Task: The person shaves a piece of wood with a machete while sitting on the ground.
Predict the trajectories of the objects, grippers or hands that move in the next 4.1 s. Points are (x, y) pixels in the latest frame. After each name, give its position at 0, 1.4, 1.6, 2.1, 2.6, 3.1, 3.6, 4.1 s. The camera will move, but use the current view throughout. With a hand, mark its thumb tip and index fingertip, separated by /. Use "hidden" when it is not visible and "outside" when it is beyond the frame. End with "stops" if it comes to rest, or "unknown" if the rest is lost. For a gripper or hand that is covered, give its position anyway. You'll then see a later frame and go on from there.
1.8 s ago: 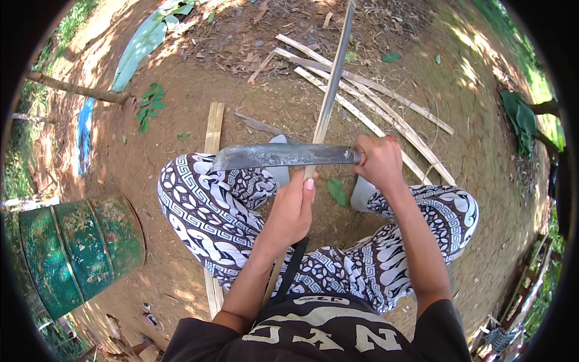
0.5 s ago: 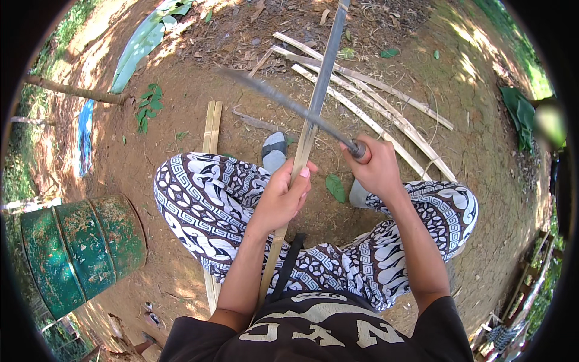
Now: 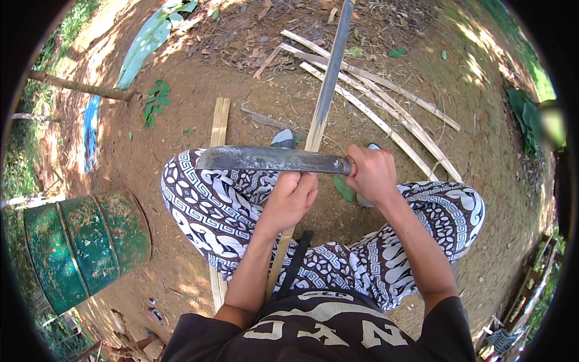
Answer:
machete: (282, 160) (297, 151) (418, 53) (279, 164) (280, 161) (284, 162) (396, 53) (292, 145)
long bamboo strip with dark skin: (312, 145) (316, 161) (316, 156) (309, 150) (311, 147) (313, 147) (315, 159) (315, 160)
left hand: (314, 169)/(311, 187) (316, 172)/(324, 180) (312, 177)/(323, 186) (311, 174)/(315, 181) (317, 200)/(317, 179) (322, 199)/(318, 181) (326, 190)/(323, 186) (318, 176)/(321, 185)
right hand: (349, 168)/(355, 162) (362, 149)/(369, 146) (419, 99)/(422, 108) (350, 171)/(354, 166) (346, 162)/(354, 160) (356, 165)/(362, 159) (413, 104)/(415, 107) (360, 148)/(365, 144)

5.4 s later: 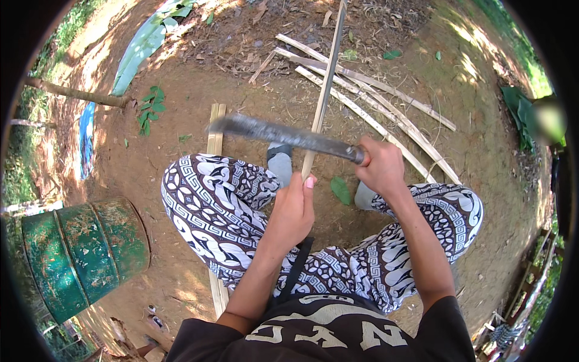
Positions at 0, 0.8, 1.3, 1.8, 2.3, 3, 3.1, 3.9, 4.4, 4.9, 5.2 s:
machete: (294, 137) (380, 69) (284, 150) (312, 96) (300, 111) (365, 58) (333, 80) (323, 108) (297, 163) (306, 126) (301, 158)
long bamboo strip with dark skin: (309, 158) (305, 159) (305, 167) (318, 161) (317, 164) (324, 163) (316, 160) (317, 162) (319, 150) (311, 161) (312, 172)
left hand: (310, 180)/(312, 183) (305, 180)/(313, 190) (301, 183)/(313, 196) (299, 177)/(319, 199) (304, 186)/(317, 209) (308, 188)/(319, 209) (305, 185)/(316, 207) (312, 181)/(323, 192) (312, 185)/(321, 196) (304, 175)/(323, 187) (308, 181)/(318, 198)
right hand: (361, 157)/(363, 152) (395, 117)/(396, 119) (357, 150)/(363, 148) (373, 143)/(380, 146) (374, 138)/(379, 139) (392, 113)/(395, 117) (379, 124)/(383, 127) (374, 149)/(379, 150) (363, 160)/(368, 156) (374, 151)/(376, 150) (365, 160)/(370, 155)

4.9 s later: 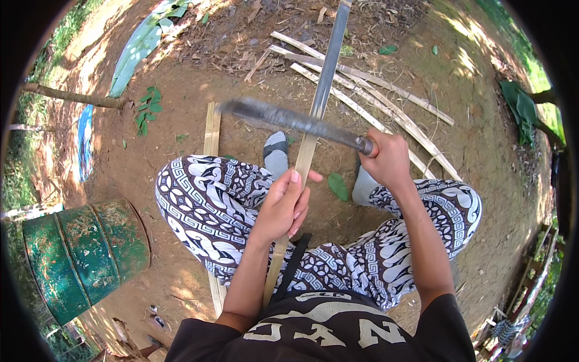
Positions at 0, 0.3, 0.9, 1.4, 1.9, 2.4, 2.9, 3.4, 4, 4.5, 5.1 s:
machete: (300, 122) (296, 154) (304, 117) (289, 147) (349, 58) (331, 68) (269, 168) (396, 54) (261, 173) (276, 143) (280, 156)
long bamboo strip with dark skin: (305, 157) (306, 168) (311, 160) (310, 166) (317, 164) (323, 167) (310, 152) (313, 171) (301, 156) (301, 171) (302, 171)
left hand: (298, 171)/(317, 183) (301, 177)/(313, 194) (307, 177)/(320, 188) (310, 186)/(315, 193) (312, 186)/(323, 173) (324, 183)/(332, 195) (311, 177)/(317, 188) (314, 185)/(318, 198) (313, 203)/(308, 187) (319, 219)/(308, 199) (311, 174)/(323, 178)
right hand: (369, 146)/(372, 145) (361, 155)/(366, 150) (366, 149)/(370, 148) (356, 143)/(362, 144) (355, 123)/(362, 139) (335, 152)/(345, 162) (342, 173)/(344, 167) (398, 99)/(402, 107) (338, 174)/(340, 168) (355, 142)/(361, 143) (352, 166)/(357, 160)

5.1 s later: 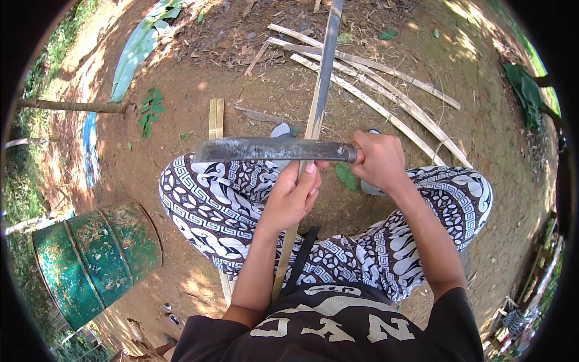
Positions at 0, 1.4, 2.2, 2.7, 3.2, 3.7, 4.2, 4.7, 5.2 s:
machete: (282, 149) (283, 154) (279, 152) (272, 167) (295, 106) (314, 84) (280, 152) (330, 59) (278, 149)
long bamboo strip with dark skin: (305, 163) (304, 165) (305, 164) (310, 150) (307, 160) (311, 163) (305, 167) (307, 160) (308, 163)
left hand: (314, 165)/(327, 169) (304, 170)/(320, 180) (309, 169)/(319, 170) (323, 194)/(320, 179) (322, 178)/(320, 169) (308, 175)/(321, 184) (301, 161)/(317, 173) (301, 165)/(316, 177) (312, 163)/(323, 169)
right hand: (358, 155)/(362, 149) (350, 142)/(355, 139) (352, 158)/(356, 152) (344, 165)/(351, 159) (360, 137)/(365, 135) (368, 122)/(373, 120) (354, 156)/(358, 150) (374, 105)/(378, 106) (351, 152)/(355, 146)

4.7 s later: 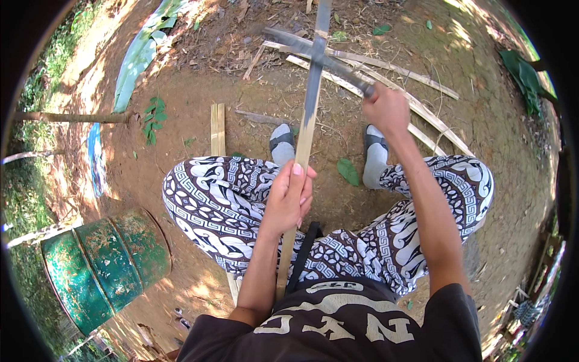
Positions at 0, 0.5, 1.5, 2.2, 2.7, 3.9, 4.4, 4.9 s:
machete: (321, 58) (275, 150) (280, 156) (281, 142) (337, 50) (287, 139) (346, 45) (281, 143)
long bamboo strip with dark skin: (302, 157) (303, 161) (308, 163) (304, 159) (314, 160) (303, 160) (307, 160) (298, 160)
left hand: (297, 163)/(313, 174) (307, 160)/(319, 166) (310, 163)/(327, 167) (307, 162)/(324, 165) (314, 171)/(328, 172) (297, 164)/(317, 167) (303, 173)/(321, 179) (292, 153)/(310, 166)
right hand: (368, 100)/(372, 101) (347, 148)/(351, 141) (347, 149)/(351, 143) (350, 149)/(355, 142) (377, 98)/(380, 101) (356, 145)/(361, 139) (379, 94)/(382, 100) (353, 145)/(357, 140)

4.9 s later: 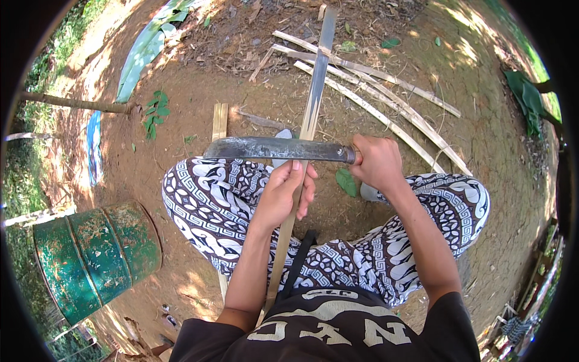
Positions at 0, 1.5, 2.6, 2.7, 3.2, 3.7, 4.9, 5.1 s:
machete: (286, 148) (284, 159) (280, 155) (279, 166) (304, 104) (334, 75) (295, 136) (297, 123)
long bamboo strip with dark skin: (302, 167) (305, 171) (312, 170) (310, 176) (312, 167) (315, 173) (310, 169) (309, 170)
left hand: (298, 159)/(314, 173) (308, 170)/(320, 173) (313, 170)/(320, 176) (313, 168)/(317, 183) (315, 175)/(323, 178) (314, 184)/(324, 190) (311, 181)/(319, 186) (312, 184)/(319, 190)
right hand: (357, 156)/(362, 151) (351, 161)/(356, 155) (352, 163)/(357, 157) (348, 167)/(354, 161) (366, 136)/(370, 137) (380, 119)/(384, 119) (357, 139)/(362, 136) (362, 126)/(367, 124)

